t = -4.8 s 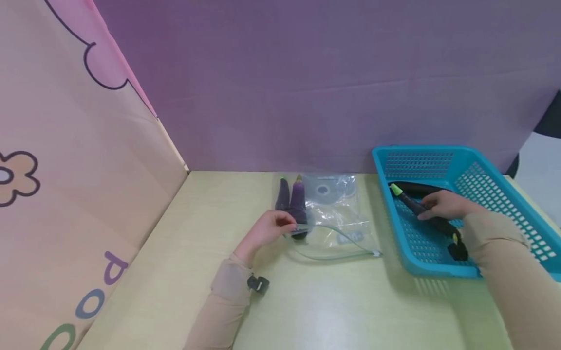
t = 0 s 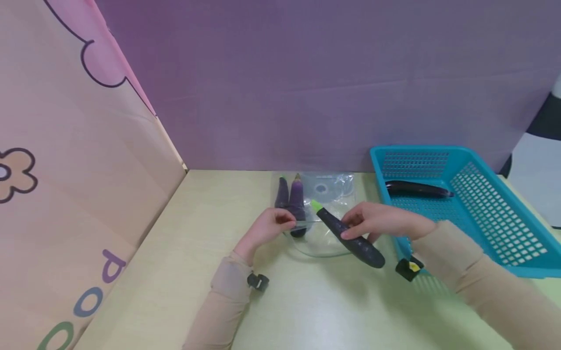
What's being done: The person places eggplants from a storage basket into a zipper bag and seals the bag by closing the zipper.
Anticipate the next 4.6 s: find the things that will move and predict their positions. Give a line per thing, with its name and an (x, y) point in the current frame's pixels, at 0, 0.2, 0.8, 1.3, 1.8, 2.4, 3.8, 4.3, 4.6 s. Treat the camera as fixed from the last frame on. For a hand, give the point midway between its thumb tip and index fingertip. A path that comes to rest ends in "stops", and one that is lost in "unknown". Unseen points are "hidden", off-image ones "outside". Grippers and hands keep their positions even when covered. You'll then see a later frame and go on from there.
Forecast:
dark eggplant with bright green stem: (349, 237) (346, 245) (341, 259) (337, 264) (329, 264) (325, 259) (315, 237) (314, 229) (313, 227)
right hand: (341, 236) (339, 245) (333, 259) (328, 263) (321, 260) (318, 253) (313, 229) (312, 221) (311, 220)

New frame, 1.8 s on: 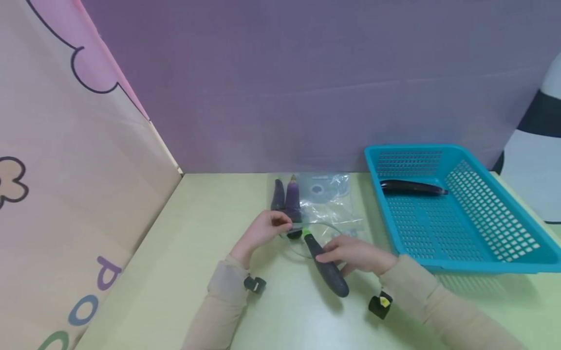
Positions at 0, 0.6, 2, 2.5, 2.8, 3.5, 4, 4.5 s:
dark eggplant with bright green stem: (326, 264) (322, 260) (312, 238) (311, 230) (310, 228) (307, 220) (305, 216) (303, 216)
right hand: (318, 261) (315, 254) (309, 230) (308, 222) (307, 221) (303, 213) stops

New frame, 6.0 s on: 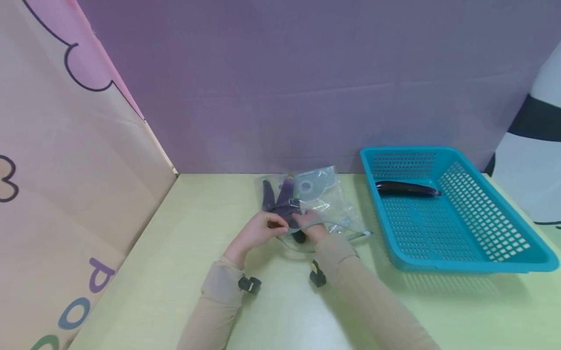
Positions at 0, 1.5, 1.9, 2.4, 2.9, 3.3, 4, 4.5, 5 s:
right hand: (301, 212) (302, 225) (303, 237) (306, 239) (316, 234) (320, 235) (323, 231) (333, 221) (350, 208)

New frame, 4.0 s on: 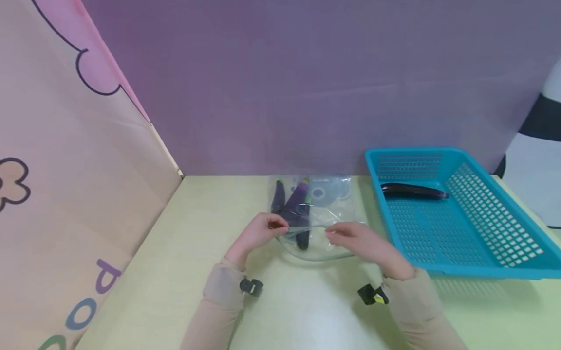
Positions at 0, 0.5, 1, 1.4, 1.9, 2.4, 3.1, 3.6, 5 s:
right hand: (327, 233) (338, 223) (354, 211) (372, 198) (388, 190) (398, 188) (405, 198) (415, 193) (408, 189)

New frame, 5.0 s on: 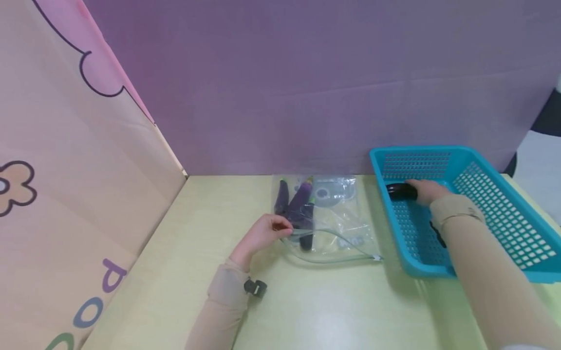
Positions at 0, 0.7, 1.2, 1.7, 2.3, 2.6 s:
right hand: (414, 189) (413, 195) (414, 196) (419, 190) (419, 177) (420, 174)

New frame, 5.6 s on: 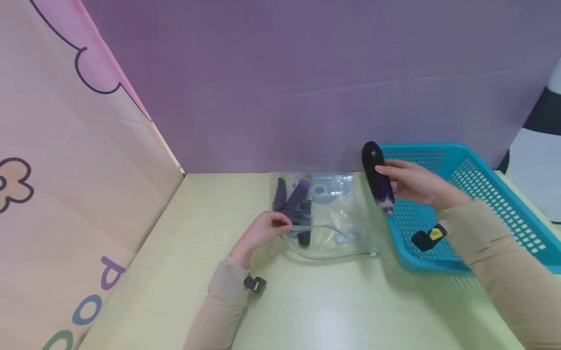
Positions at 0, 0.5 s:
glossy black-purple eggplant: (379, 177) (365, 187)
right hand: (381, 164) (364, 174)

